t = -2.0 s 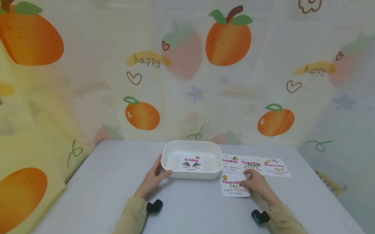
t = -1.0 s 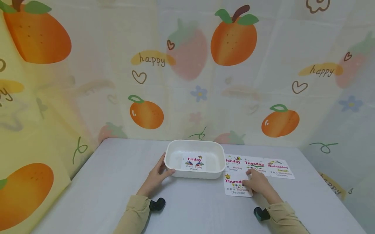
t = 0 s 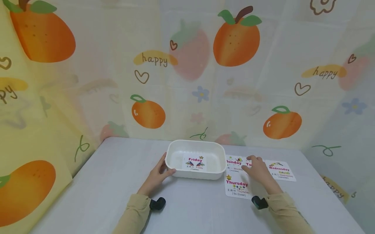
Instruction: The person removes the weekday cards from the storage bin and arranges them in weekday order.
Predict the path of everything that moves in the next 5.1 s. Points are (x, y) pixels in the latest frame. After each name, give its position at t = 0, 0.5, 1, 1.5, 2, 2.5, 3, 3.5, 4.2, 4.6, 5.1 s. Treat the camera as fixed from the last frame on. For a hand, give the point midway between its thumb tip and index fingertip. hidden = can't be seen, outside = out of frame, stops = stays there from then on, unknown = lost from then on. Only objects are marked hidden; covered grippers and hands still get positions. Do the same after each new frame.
Friday card: (195, 162) (195, 162) (195, 162) (195, 162) (195, 163) (196, 162) (196, 162) (195, 162) (198, 160) (199, 159) (202, 155)
right hand: (241, 163) (221, 152) (204, 150) (197, 154) (197, 158) (197, 159) (198, 160) (198, 162) (201, 157) (205, 154) (207, 147)

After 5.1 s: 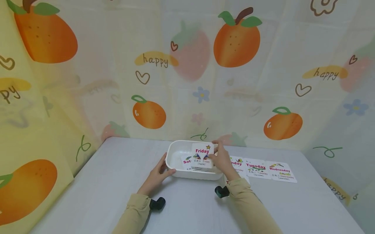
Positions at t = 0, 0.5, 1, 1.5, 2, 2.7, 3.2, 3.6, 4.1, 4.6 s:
Friday card: (202, 155) (216, 160) (247, 174) (265, 185) (267, 188) (266, 189) stops
right hand: (207, 148) (222, 152) (253, 166) (270, 177) (272, 180) (270, 182) (271, 183) (272, 182) (262, 173) (240, 158)

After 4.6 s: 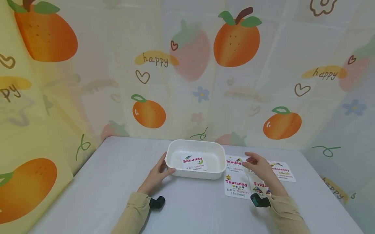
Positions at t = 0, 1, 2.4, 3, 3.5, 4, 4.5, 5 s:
Saturday card: (193, 162) (193, 162) (193, 162) (193, 162) (193, 163) (196, 160) (196, 157) (199, 154)
right hand: (239, 158) (200, 153) (193, 159) (193, 159) (194, 161) (197, 159) (199, 148) (205, 146)

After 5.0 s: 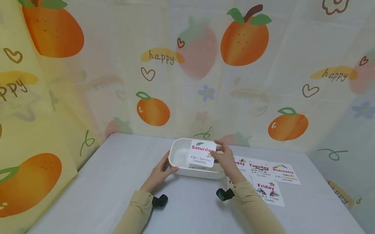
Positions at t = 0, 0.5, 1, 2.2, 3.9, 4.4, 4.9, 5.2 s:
Saturday card: (203, 153) (233, 162) (273, 186) (297, 195) hidden (296, 196) stops
right hand: (209, 146) (240, 154) (280, 176) (304, 186) unknown

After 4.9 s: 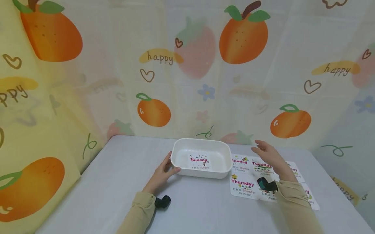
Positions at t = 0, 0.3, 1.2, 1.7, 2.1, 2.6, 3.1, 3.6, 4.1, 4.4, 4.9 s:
Sunday card: (199, 162) (199, 162) (199, 162) (199, 162) (199, 161) (200, 162) (201, 161) (199, 159) (205, 150) (216, 153) (236, 187)
right hand: (249, 144) (227, 147) (201, 158) (201, 159) (202, 159) (202, 161) (203, 160) (203, 153) (210, 143) (222, 148) (243, 176)

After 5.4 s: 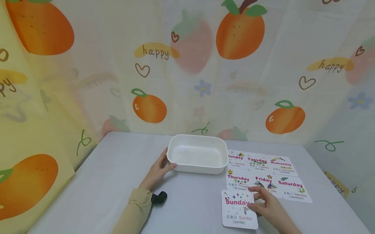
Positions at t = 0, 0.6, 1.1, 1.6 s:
right hand: (243, 195) (248, 201) (247, 199) unknown

